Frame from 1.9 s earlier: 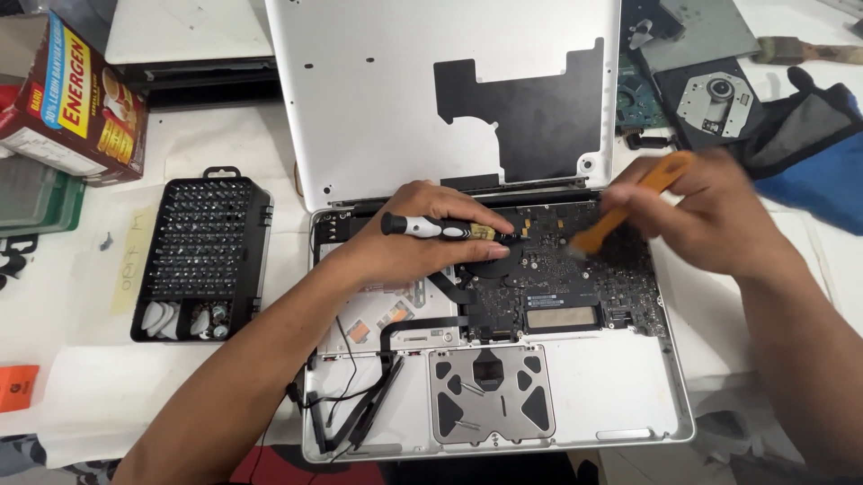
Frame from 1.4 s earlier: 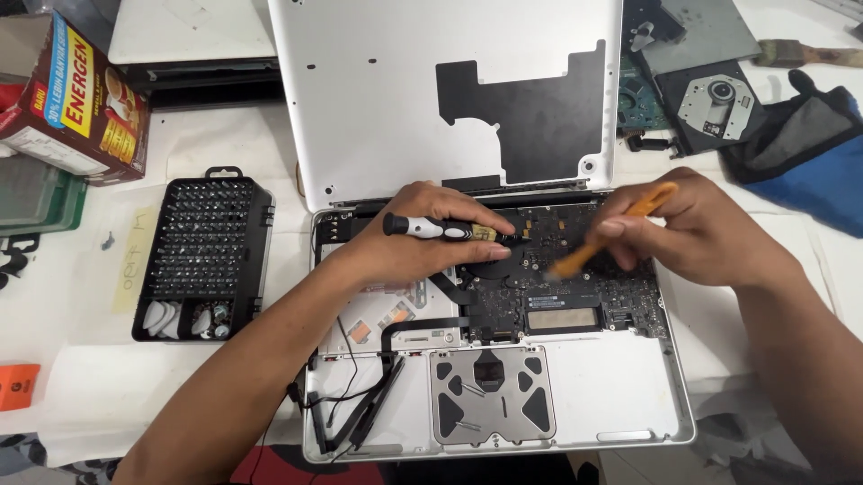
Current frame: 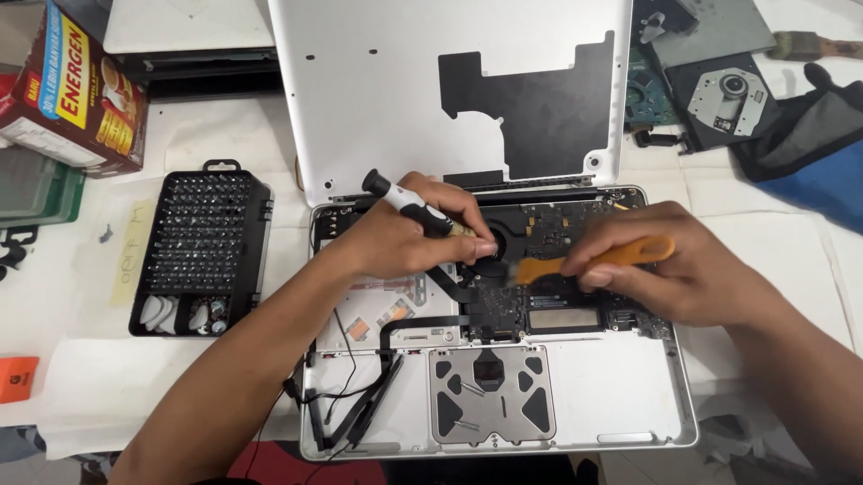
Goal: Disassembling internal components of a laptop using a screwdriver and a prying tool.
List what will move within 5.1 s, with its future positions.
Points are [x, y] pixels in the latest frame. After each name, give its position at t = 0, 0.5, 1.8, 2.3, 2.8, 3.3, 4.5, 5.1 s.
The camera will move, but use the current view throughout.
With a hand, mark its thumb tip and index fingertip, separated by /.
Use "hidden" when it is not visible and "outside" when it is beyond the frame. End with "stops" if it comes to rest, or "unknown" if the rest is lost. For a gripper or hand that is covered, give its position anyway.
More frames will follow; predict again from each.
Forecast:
black and white precision screwdriver: [426, 216] [427, 215] [426, 213] [425, 213] [426, 214] [425, 213] [426, 211] [415, 194]
small orange-handled brush: [588, 261] [565, 288] [583, 283] [600, 283] [602, 286] [604, 271] [622, 223] [692, 114]
left hand: [492, 250]/[490, 253] [495, 248]/[481, 257] [494, 246]/[472, 258] [491, 246]/[469, 257] [492, 244]/[469, 258] [489, 245]/[469, 258] [493, 244]/[471, 259] [480, 212]/[463, 234]
right hand: [586, 277]/[567, 275] [553, 308]/[537, 302] [573, 298]/[561, 302] [581, 287]/[577, 299] [583, 280]/[585, 301] [586, 263]/[586, 281] [614, 211]/[598, 232] [697, 94]/[665, 114]

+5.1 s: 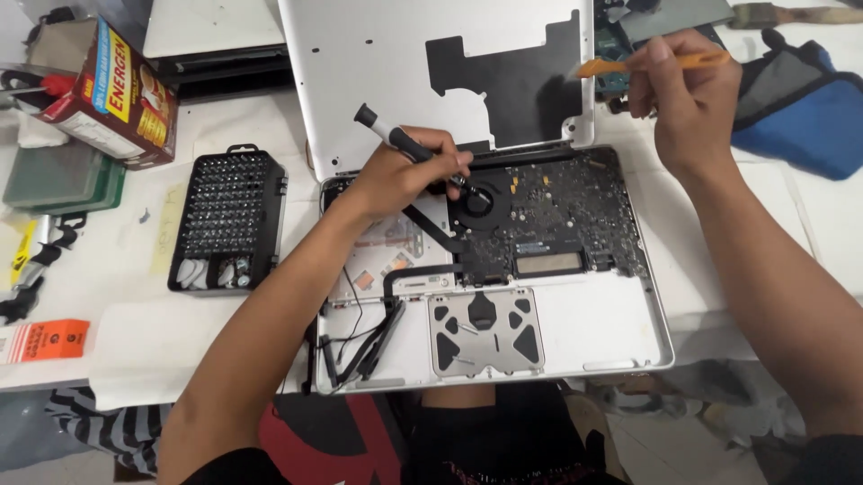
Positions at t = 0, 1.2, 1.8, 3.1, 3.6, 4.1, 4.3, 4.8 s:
black and white precision screwdriver: [411, 147] [419, 146] [418, 157] [418, 157] [414, 156] [419, 163] stops
small orange-handled brush: [651, 63] [568, 137] [561, 167] [627, 91] [576, 156] stops
left hand: [468, 159]/[455, 181] [474, 148]/[477, 150] [477, 154]/[479, 163] [473, 159]/[473, 168] [470, 163]/[473, 170] [475, 168]/[475, 179] [474, 170]/[475, 183] [477, 177]/[485, 176]
right hand: [653, 44]/[630, 68] [563, 139]/[552, 141] [543, 179]/[535, 174] [607, 88]/[598, 114] [557, 163]/[550, 164] [545, 168]/[539, 171] [539, 166]/[525, 167] [552, 157]/[536, 173]

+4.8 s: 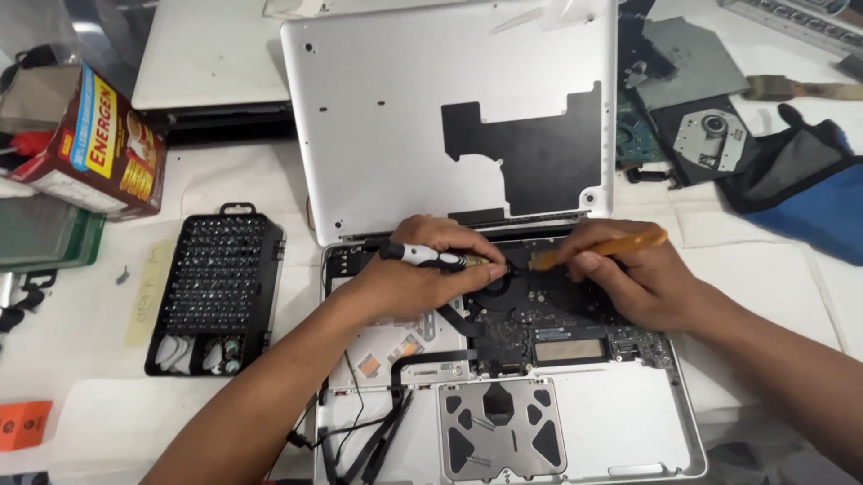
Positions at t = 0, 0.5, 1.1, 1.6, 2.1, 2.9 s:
small orange-handled brush: [597, 249] [595, 260] [597, 277] [591, 305] [576, 331] [710, 155]
right hand: [578, 253]/[557, 263] [575, 263]/[553, 269] [571, 285]/[555, 299] [563, 320]/[536, 318] [550, 349]/[531, 340] [697, 158]/[654, 149]

